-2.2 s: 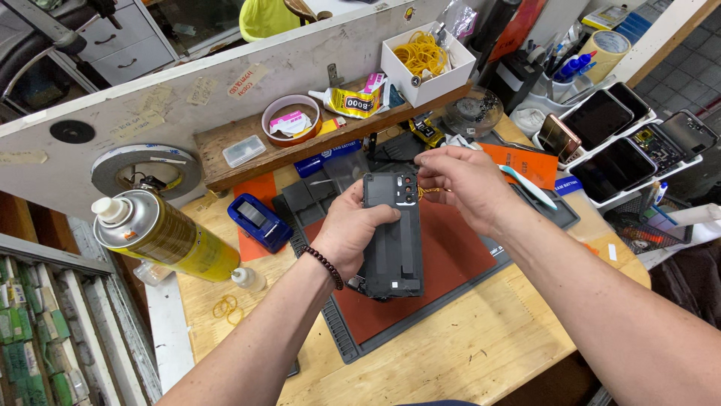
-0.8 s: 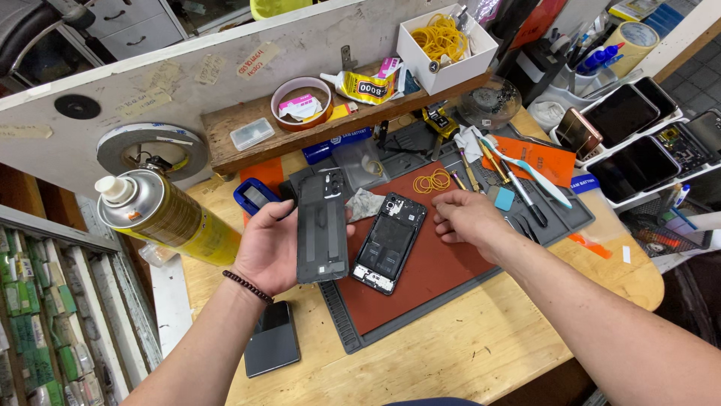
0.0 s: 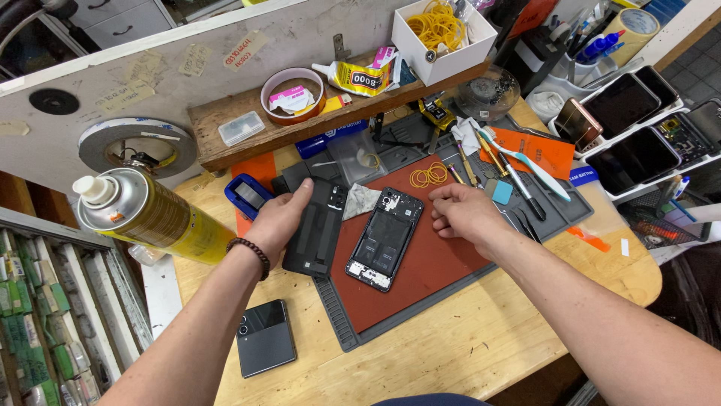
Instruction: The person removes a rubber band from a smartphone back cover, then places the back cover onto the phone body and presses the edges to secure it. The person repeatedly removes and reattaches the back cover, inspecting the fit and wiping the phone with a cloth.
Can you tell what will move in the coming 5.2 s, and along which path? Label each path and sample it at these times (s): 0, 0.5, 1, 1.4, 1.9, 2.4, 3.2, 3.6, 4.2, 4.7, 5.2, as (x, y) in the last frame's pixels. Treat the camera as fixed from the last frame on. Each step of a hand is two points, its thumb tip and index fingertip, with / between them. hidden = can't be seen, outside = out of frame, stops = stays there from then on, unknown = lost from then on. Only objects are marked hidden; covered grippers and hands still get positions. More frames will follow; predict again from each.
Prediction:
dark phone back cover: (315, 228) (325, 217) (312, 228) (312, 228) (312, 228) (312, 228) (319, 230) (323, 230) (326, 229) (322, 224) (325, 215)
black phone body: (385, 239) (385, 239) (391, 231) (395, 230) (400, 228) (400, 226) (396, 232) stops
left hand: (309, 179)/(314, 199) (330, 218)/(315, 196) (403, 268)/(368, 201) (393, 266)/(377, 199) (394, 263)/(380, 195) (391, 261)/(382, 189) (319, 212)/(323, 200) (331, 216)/(337, 203) (316, 209)/(315, 201) (321, 229)/(294, 211) (330, 225)/(317, 218)
right hand: (438, 203)/(432, 200) (435, 208)/(426, 198) (433, 206)/(420, 201) (432, 209)/(424, 208) (443, 209)/(437, 211) (445, 208)/(438, 209) (448, 209)/(440, 209) (448, 209)/(442, 209) (450, 209)/(445, 209) (450, 208)/(444, 209) (440, 205)/(433, 196)

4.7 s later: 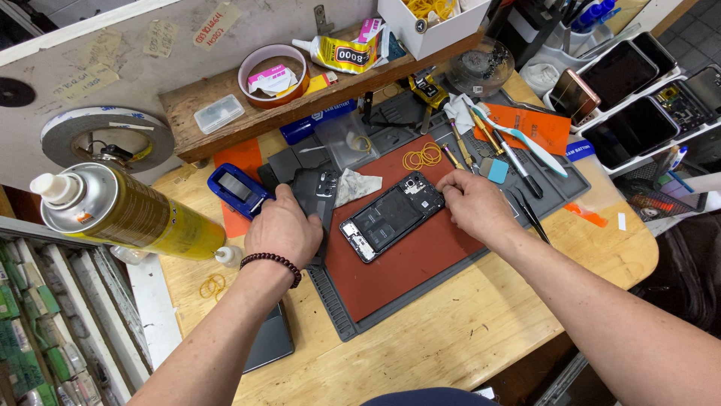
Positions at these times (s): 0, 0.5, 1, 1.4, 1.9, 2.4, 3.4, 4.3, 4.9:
black phone body: (392, 217) (392, 217) (392, 217) (392, 217) (392, 217) (395, 215) (393, 223) (447, 192) (446, 194)
left hand: (313, 217)/(285, 200) (322, 213)/(308, 206) (302, 221)/(291, 217) (292, 222)/(287, 218) (293, 218)/(284, 217) (359, 192)/(362, 181) (395, 217)/(387, 213) (399, 164)/(424, 174) (399, 166)/(434, 175)
right hand: (445, 189)/(439, 190) (434, 186)/(427, 178) (414, 204)/(400, 191) (412, 205)/(402, 192) (412, 208)/(401, 196) (443, 222)/(436, 231) (425, 222)/(422, 221) (433, 164)/(429, 169) (432, 169)/(424, 177)

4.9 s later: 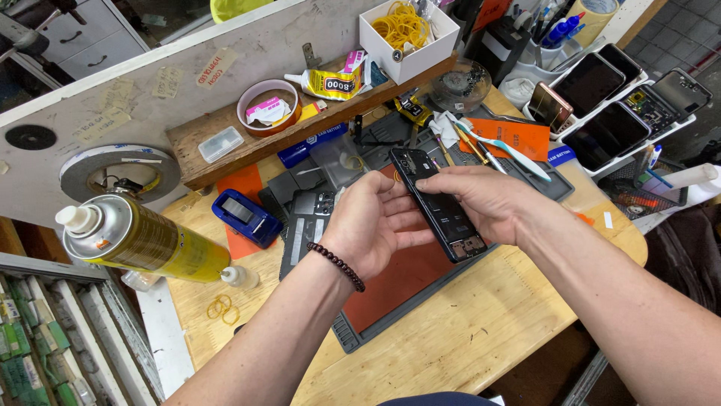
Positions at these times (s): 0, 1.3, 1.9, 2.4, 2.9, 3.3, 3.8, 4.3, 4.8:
dark phone back cover: (305, 230) (305, 230) (305, 230) (305, 230) (305, 230) (305, 230) (305, 230) (305, 230) (313, 211)
black phone body: (437, 204) (427, 198) (428, 199) (437, 198) (438, 197) (442, 189) (439, 191) (438, 196) (424, 219)
left hand: (390, 181)/(424, 187) (402, 192)/(409, 190) (403, 186)/(408, 186) (407, 182)/(419, 185) (403, 180)/(424, 183) (411, 179)/(425, 175) (413, 189)/(426, 173) (410, 195)/(426, 179) (345, 229)/(312, 209)
right hand: (422, 182)/(416, 190) (438, 182)/(425, 174) (437, 182)/(429, 176) (426, 173)/(429, 176) (421, 171)/(430, 174) (423, 165)/(425, 166) (422, 168)/(423, 163) (421, 174)/(425, 170) (415, 185)/(415, 193)

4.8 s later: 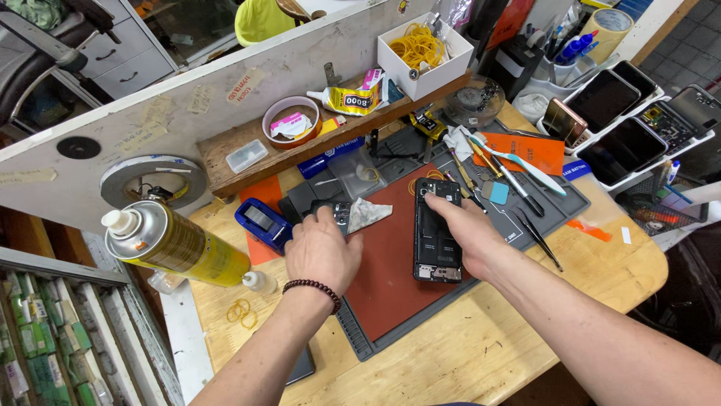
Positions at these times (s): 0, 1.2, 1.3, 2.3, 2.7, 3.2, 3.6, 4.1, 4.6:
dark phone back cover: (329, 220) (328, 231) (329, 232) (440, 224) (425, 235) (424, 237) (425, 237) (428, 234) (434, 217)
left hand: (359, 238)/(328, 219) (344, 255)/(303, 219) (344, 255)/(304, 226) (381, 220)/(367, 210) (384, 230)/(384, 213) (390, 227)/(393, 207) (397, 224)/(400, 209) (403, 220)/(405, 221) (407, 177)/(416, 178)
right hand: (429, 197)/(428, 205) (440, 193)/(455, 196) (440, 192)/(454, 196) (421, 215)/(462, 177) (411, 228)/(449, 187) (410, 232)/(445, 190) (412, 229)/(444, 200) (431, 203)/(441, 203) (435, 171)/(430, 172)

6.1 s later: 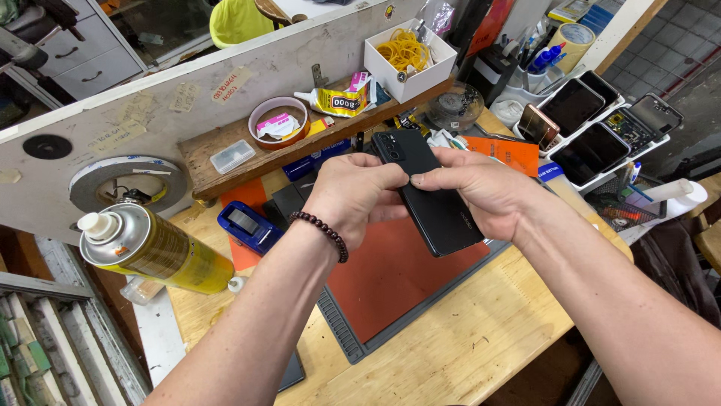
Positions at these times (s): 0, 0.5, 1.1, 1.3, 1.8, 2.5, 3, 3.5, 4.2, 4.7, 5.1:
dark phone back cover: (427, 192) (424, 195) (426, 197) (426, 196) (431, 189) (425, 175) (424, 174) (426, 169) (401, 187) (389, 173) (395, 175)
black phone body: (426, 194) (422, 197) (425, 198) (425, 198) (430, 191) (424, 177) (423, 176) (424, 171) (400, 189) (387, 175) (394, 178)
left hand: (403, 177)/(391, 170) (368, 146)/(374, 141) (373, 152)/(379, 145) (376, 154)/(381, 147) (408, 190)/(401, 183) (407, 192)/(398, 186) (400, 172)/(404, 182) (413, 178)/(420, 178) (386, 162)/(392, 166) (374, 155)/(377, 159) (396, 178)/(395, 166)
right hand: (417, 180)/(400, 163) (412, 185)/(399, 163) (416, 181)/(402, 167) (414, 181)/(401, 171) (421, 171)/(412, 162) (420, 175)/(411, 159) (421, 171)/(406, 164) (427, 167)/(407, 163) (405, 188)/(402, 154) (412, 196)/(401, 158) (414, 189)/(405, 158)

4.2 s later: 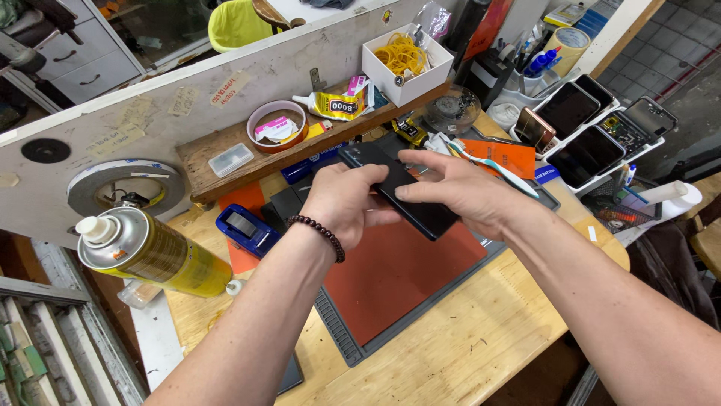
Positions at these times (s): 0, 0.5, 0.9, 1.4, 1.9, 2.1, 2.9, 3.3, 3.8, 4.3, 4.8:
dark phone back cover: (399, 189) (386, 175) (393, 178) (393, 164) (399, 170) (398, 170) (384, 156) (382, 150) (386, 151) (388, 151) (392, 147)
black phone body: (398, 192) (385, 178) (392, 180) (392, 166) (398, 173) (397, 172) (384, 159) (382, 153) (386, 153) (388, 154) (392, 150)
left hand: (384, 164)/(390, 168) (372, 158)/(375, 162) (394, 180)/(393, 169) (376, 154)/(387, 155) (381, 153)/(394, 156) (390, 166)/(389, 165) (373, 157)/(378, 146) (364, 158)/(368, 140) (377, 156)/(378, 145) (378, 159)/(376, 146) (385, 158)/(382, 142)
right hand: (403, 191)/(400, 157) (410, 198)/(399, 161) (412, 192)/(402, 161) (433, 172)/(417, 162) (434, 172)/(423, 169) (433, 175)/(420, 166) (420, 174)/(423, 143) (418, 181)/(421, 155) (425, 170)/(422, 160) (423, 176)/(424, 164) (455, 141)/(431, 156)

